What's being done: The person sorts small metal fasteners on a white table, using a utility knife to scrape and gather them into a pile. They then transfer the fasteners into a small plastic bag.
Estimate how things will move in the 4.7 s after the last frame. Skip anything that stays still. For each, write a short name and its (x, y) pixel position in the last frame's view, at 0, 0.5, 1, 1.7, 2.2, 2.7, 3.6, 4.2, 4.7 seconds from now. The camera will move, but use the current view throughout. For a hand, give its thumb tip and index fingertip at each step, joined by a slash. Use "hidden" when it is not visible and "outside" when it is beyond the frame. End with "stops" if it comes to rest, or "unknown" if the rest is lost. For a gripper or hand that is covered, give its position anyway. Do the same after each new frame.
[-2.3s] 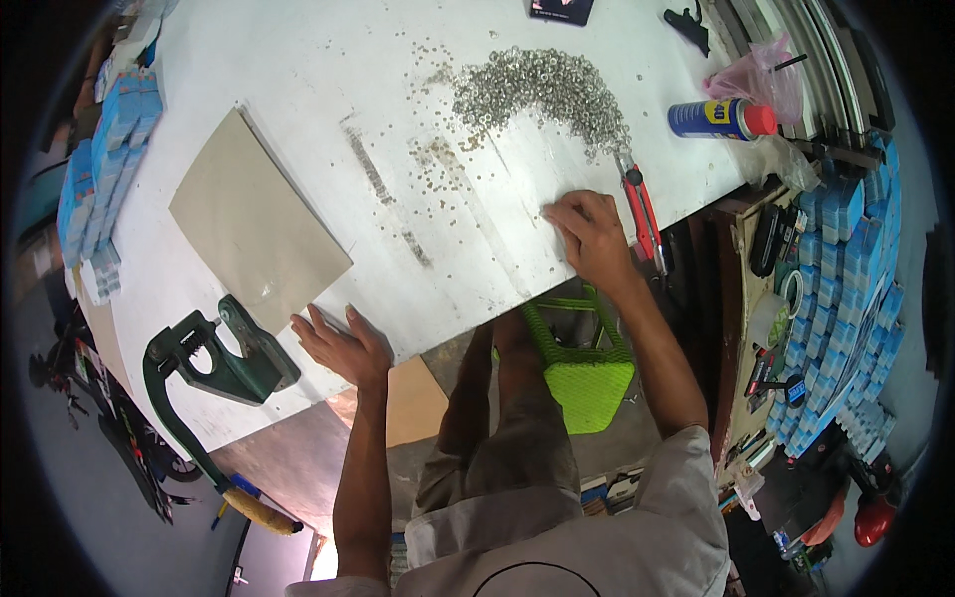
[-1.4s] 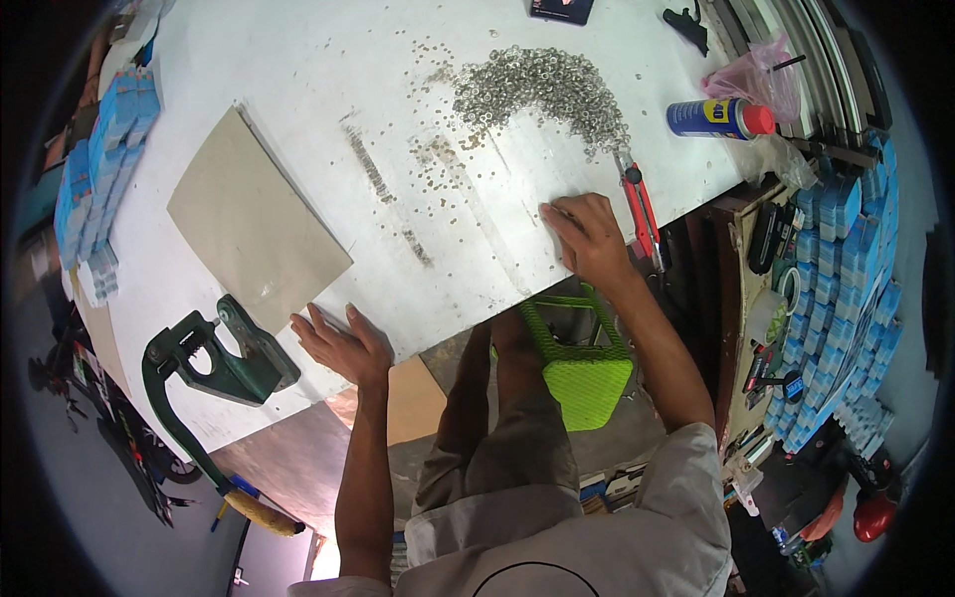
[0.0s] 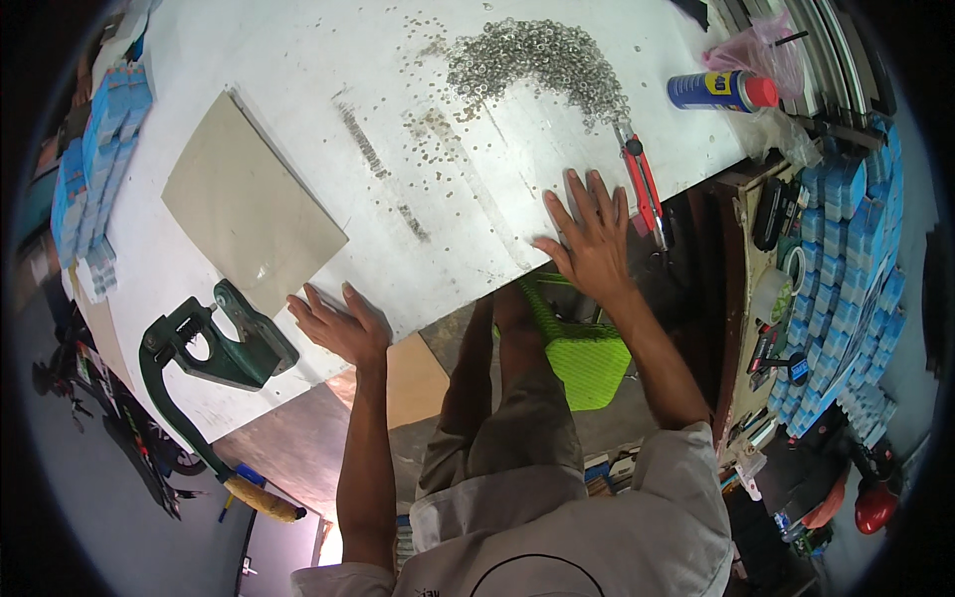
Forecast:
right hand: (539, 240)/(547, 192) (533, 239)/(550, 189) (542, 258)/(558, 210) unknown

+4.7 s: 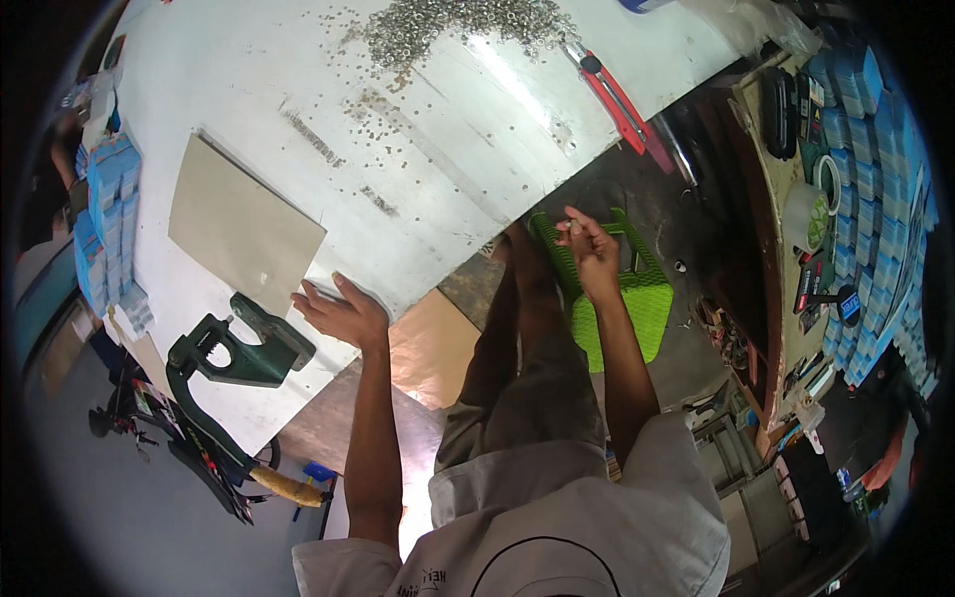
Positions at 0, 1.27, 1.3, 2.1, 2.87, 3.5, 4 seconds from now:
strip of clear tape: hidden hidden hidden hidden hidden (548, 126) (571, 136)
right hand: (571, 224)/(564, 212) (553, 184)/(572, 173) (551, 183)/(571, 172) (553, 175)/(563, 176) (570, 164)/(578, 167) (582, 146)/(597, 142) (589, 150)/(596, 192)

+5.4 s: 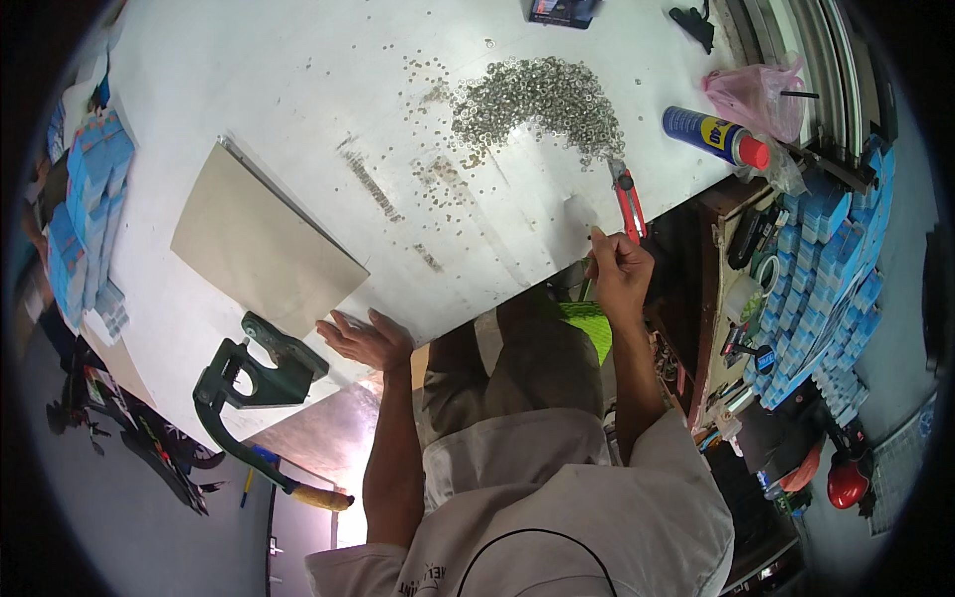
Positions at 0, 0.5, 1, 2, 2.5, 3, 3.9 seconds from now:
strip of clear tape: (583, 213) (579, 203) (580, 195) (553, 216) (545, 215) (538, 248) (575, 337)
left hand: (372, 309)/(331, 311) (371, 309)/(331, 311) (368, 312)/(330, 314) (535, 158)/(547, 167) (521, 169)/(534, 178) (526, 192)/(542, 202) (587, 335)/(591, 321)
right hand: (593, 229)/(593, 257) (587, 229)/(586, 259) (583, 241)/(592, 277) (559, 280)/(580, 296) (552, 297)/(581, 315) (527, 349)/(559, 363) (608, 340)/(580, 361)

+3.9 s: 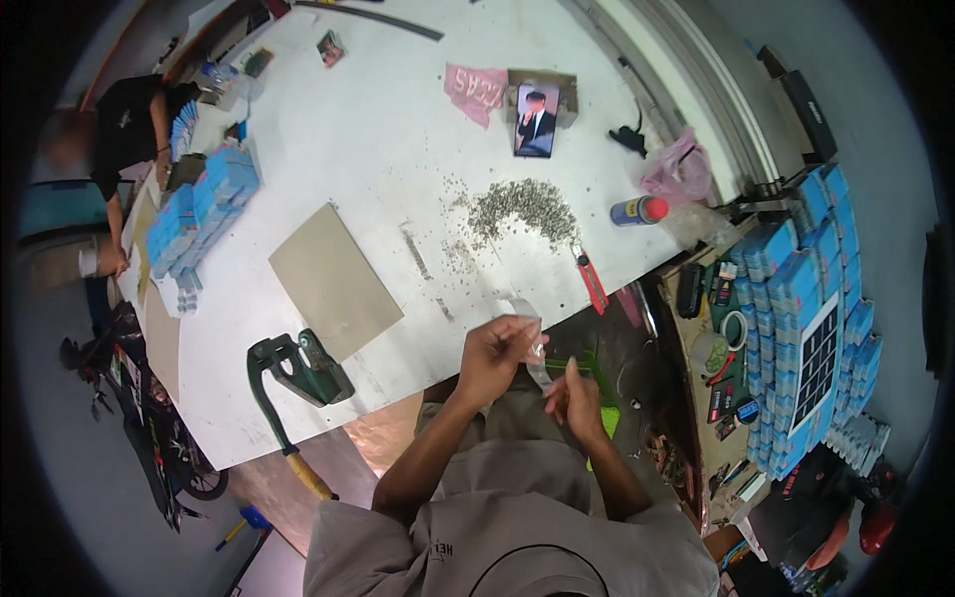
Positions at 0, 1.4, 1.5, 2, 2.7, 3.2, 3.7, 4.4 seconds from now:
strip of clear tape: (534, 351) (532, 385) (526, 400) (530, 399) (523, 409) (519, 406) (525, 399) (514, 384)
left hand: (532, 330)/(539, 326) (506, 365)/(543, 365) (506, 348)/(537, 344) (504, 357)/(509, 334) (516, 411)/(523, 378) (500, 380)/(509, 360) (511, 399)/(508, 364) (507, 388)/(503, 362)
right hand: (566, 365)/(549, 391) (567, 436)/(570, 444) (550, 453)/(545, 461) (535, 456)/(529, 454) (533, 388)/(535, 376) (544, 410)/(539, 407) (534, 393)/(533, 378) (531, 398)/(523, 380)

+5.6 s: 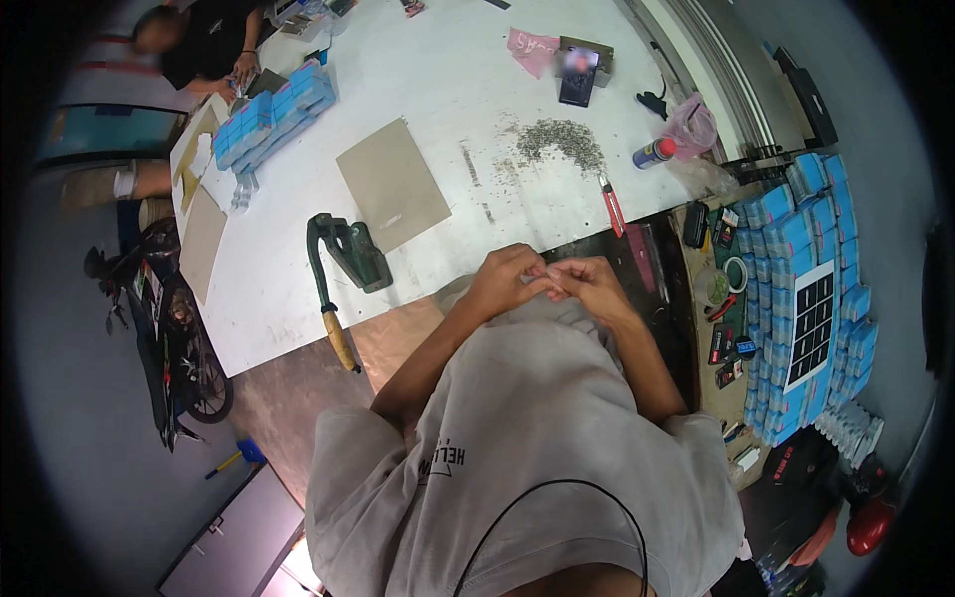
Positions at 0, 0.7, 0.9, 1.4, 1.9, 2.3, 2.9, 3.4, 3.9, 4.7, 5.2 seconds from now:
beige cardboard sheet: (392, 185) (392, 185) (394, 185) (394, 188) (399, 182) (408, 193) (506, 188) (759, 317) (807, 334) stops
red utility knife: (612, 206) (612, 206) (612, 206) (612, 206) (612, 206) (612, 206) (612, 206) (612, 206) (620, 205) (626, 160) (626, 160)
left hand: (552, 283)/(540, 270) (456, 185)/(447, 189) (418, 146)/(414, 146) (430, 133)/(428, 132) (471, 153)/(469, 146) (395, 156)/(374, 145) (480, 205)/(477, 198) (564, 318)/(597, 300) (572, 243)/(566, 217) (520, 296)/(502, 291) (459, 306)/(447, 303)
right hand: (552, 269)/(545, 274) (630, 318)/(647, 308) (639, 351)/(658, 344) (597, 405)/(615, 404) (577, 382)/(584, 380) (560, 395)/(566, 392) (528, 263)/(526, 255) (754, 395)/(758, 376) (629, 230)/(640, 224) (590, 202)/(607, 185) (565, 154)/(589, 137)

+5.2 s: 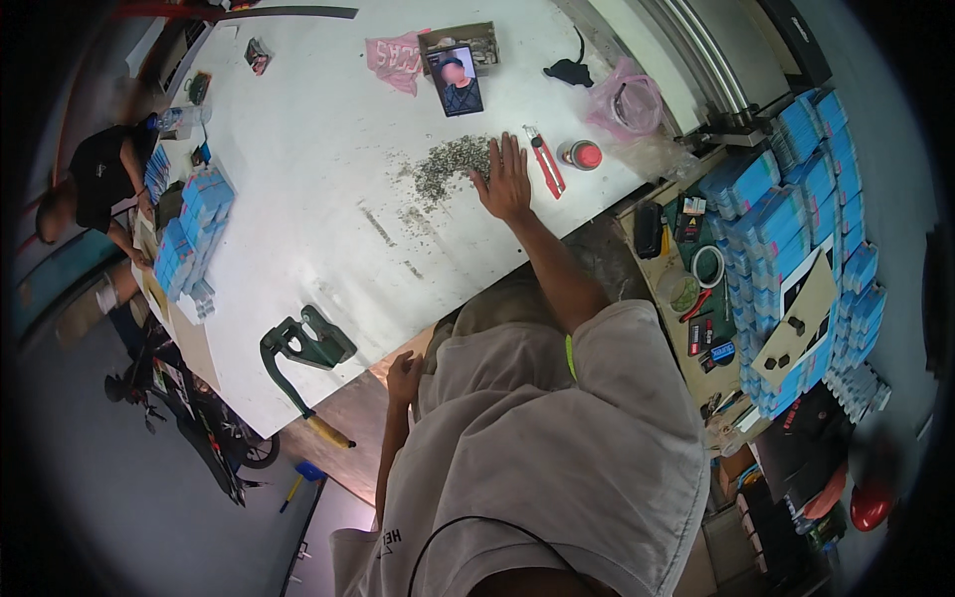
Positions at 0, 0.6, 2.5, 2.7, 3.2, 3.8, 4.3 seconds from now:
clear plastic bag: (652, 158) (659, 153) (464, 340) (460, 330) (419, 305) (404, 355) (410, 348)
left hand: (420, 356)/(411, 351) (411, 327)/(404, 326) (401, 344)/(385, 310) (409, 332)/(402, 307) (403, 343)/(384, 331) (404, 347)/(411, 343) (393, 340)/(394, 339)
right hand: (473, 174)/(495, 142) (696, 163)/(705, 172) (543, 303)/(537, 284) (522, 312)/(520, 298) (489, 325)/(500, 313) (405, 350)/(417, 342) (423, 355)/(421, 341)

